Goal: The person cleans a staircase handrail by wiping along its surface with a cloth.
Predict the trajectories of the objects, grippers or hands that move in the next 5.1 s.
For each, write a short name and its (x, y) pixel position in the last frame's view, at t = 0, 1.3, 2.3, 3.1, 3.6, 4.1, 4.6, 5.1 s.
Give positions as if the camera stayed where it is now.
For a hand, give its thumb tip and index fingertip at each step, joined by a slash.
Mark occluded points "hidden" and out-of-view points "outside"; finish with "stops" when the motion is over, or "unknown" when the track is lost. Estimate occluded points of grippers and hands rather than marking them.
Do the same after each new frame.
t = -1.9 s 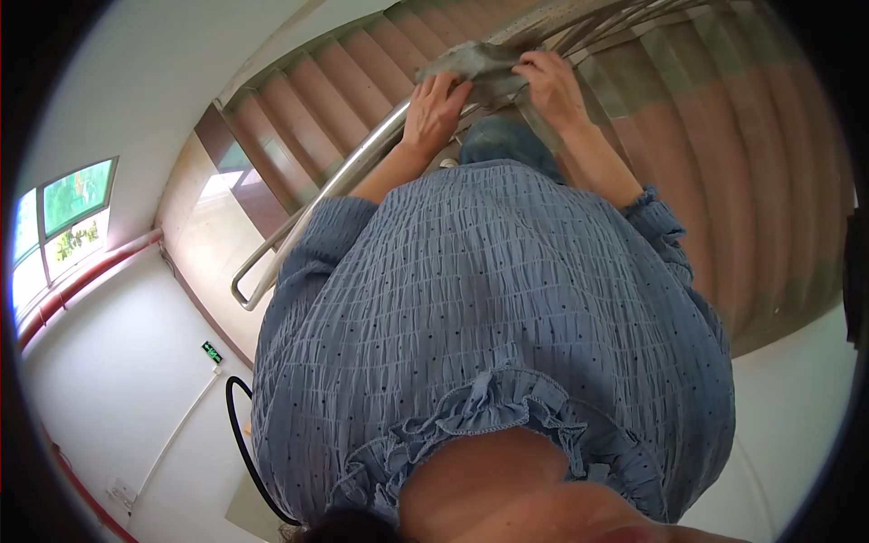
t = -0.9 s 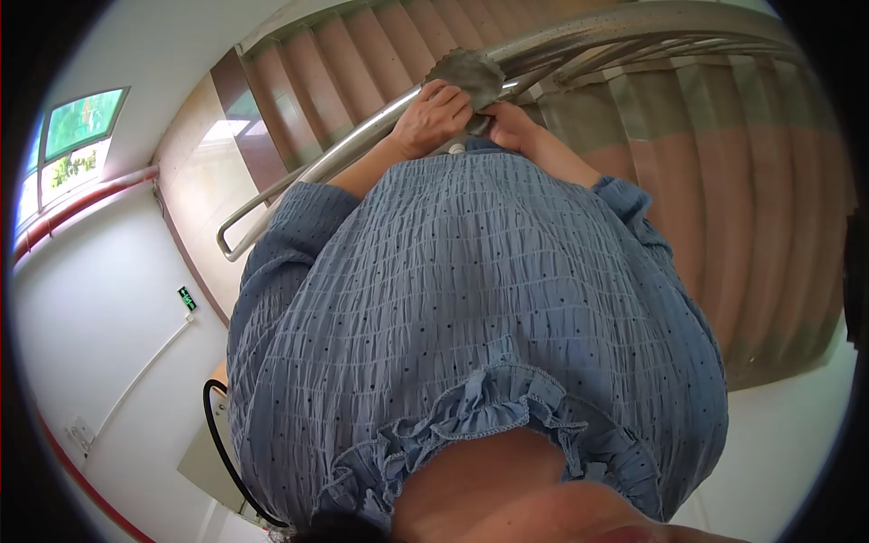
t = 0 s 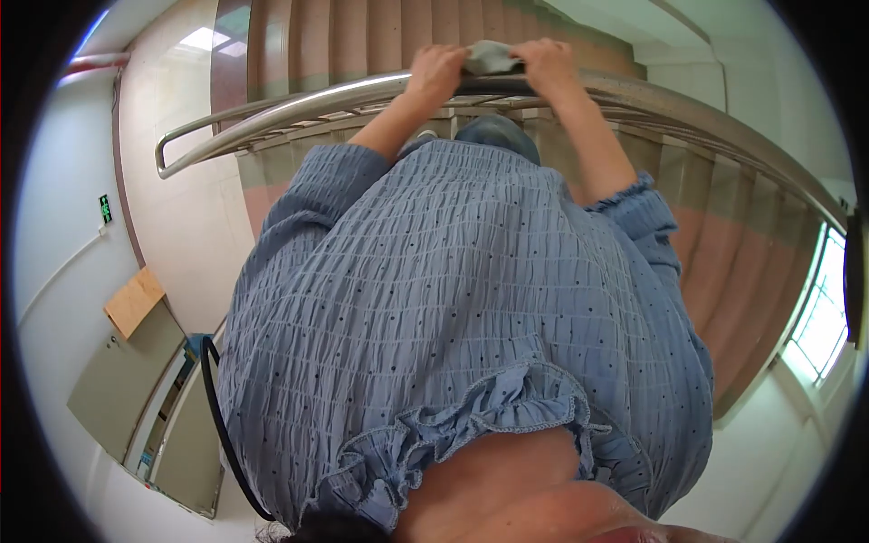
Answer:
gray cleaning cloth: (490, 57) (406, 80) (452, 33) (467, 27) (507, 50) (499, 58) (430, 61) (519, 59)
left hand: (456, 63)/(467, 57) (373, 99)/(384, 84) (420, 60)/(432, 46) (410, 46)/(431, 28) (457, 60)/(476, 46) (451, 75)/(468, 56) (392, 82)/(404, 63) (471, 73)/(489, 56)
right hand: (527, 60)/(512, 55) (443, 70)/(438, 73) (501, 34)/(493, 32) (506, 29)/(504, 31) (551, 54)/(539, 51) (547, 76)/(531, 66) (466, 64)/(464, 68) (562, 73)/(548, 63)

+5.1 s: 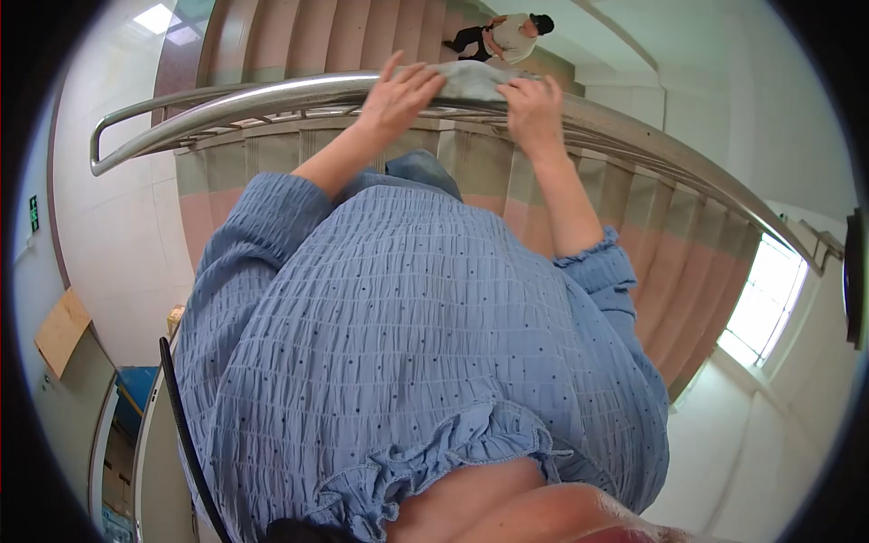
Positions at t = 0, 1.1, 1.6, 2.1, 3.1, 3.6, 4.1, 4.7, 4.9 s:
gray cleaning cloth: (471, 81) (367, 74) (426, 72) (400, 66) (447, 68) (404, 67) (368, 75) (325, 82) (300, 93)
left hand: (420, 93)/(441, 76) (332, 82)/(340, 64) (379, 83)/(394, 66) (359, 84)/(371, 66) (411, 80)/(414, 74) (375, 68)/(376, 67) (333, 78)/(337, 78) (292, 94)/(296, 93) (265, 103)/(268, 106)
right hand: (512, 98)/(499, 87) (403, 74)/(399, 75) (467, 80)/(457, 78) (444, 69)/(434, 67) (486, 76)/(477, 69) (432, 65)/(421, 61) (399, 69)/(387, 66) (356, 78)/(352, 79) (327, 84)/(322, 84)

